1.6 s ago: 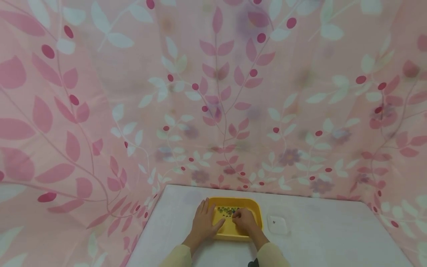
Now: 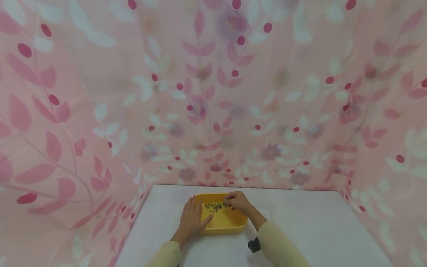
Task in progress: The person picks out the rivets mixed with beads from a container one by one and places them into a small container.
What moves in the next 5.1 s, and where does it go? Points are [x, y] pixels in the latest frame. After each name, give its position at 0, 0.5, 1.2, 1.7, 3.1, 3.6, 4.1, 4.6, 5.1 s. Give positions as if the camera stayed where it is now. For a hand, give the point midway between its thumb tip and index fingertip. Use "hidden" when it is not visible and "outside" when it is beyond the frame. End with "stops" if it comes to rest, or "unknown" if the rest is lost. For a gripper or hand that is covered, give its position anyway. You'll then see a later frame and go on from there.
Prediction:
small metal rivet: [224, 201] [235, 193] [255, 192] [267, 196] [264, 201] [264, 203] stops
right hand: [223, 201] [233, 194] [254, 192] [266, 197] [263, 201] stops

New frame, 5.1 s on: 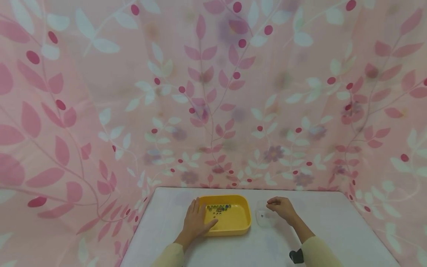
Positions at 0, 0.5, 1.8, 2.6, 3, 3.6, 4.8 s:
right hand: [267, 205] [267, 205] [247, 195] [242, 195] [240, 195] [237, 198] [228, 204]

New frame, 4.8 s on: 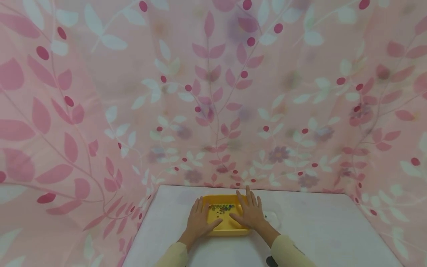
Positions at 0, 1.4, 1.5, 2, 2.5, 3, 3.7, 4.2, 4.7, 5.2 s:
right hand: [232, 204] [222, 208] [222, 206] [222, 207] [222, 207] [226, 213] [222, 215] stops

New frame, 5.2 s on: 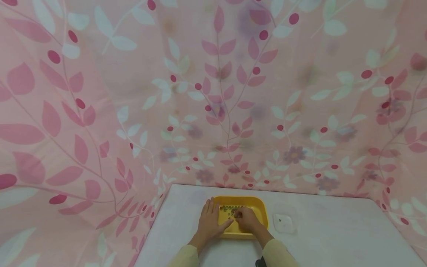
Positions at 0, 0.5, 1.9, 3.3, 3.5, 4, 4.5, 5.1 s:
small metal rivet: hidden [236, 216] [236, 217] [236, 209] [239, 208] [253, 204] [263, 200] [271, 200]
right hand: [234, 220] [236, 221] [234, 222] [235, 212] [237, 211] [253, 206] [263, 202] [270, 200]

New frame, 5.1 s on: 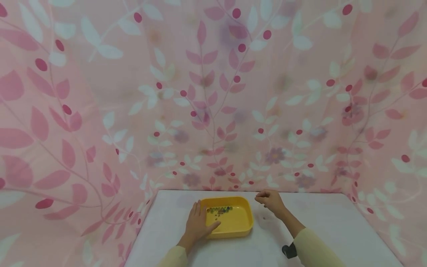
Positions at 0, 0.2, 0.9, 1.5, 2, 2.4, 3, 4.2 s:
small metal rivet: [255, 198] [259, 199] [265, 198] [271, 198] [274, 201] [276, 206] [275, 210] [272, 212]
right hand: [254, 199] [258, 199] [266, 198] [272, 198] [274, 201] [276, 207] [276, 210] [273, 213]

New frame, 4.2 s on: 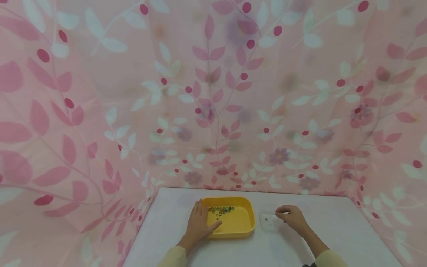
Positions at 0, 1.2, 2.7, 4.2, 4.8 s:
right hand: [276, 214] [275, 215] [257, 197] [242, 208] [240, 209]

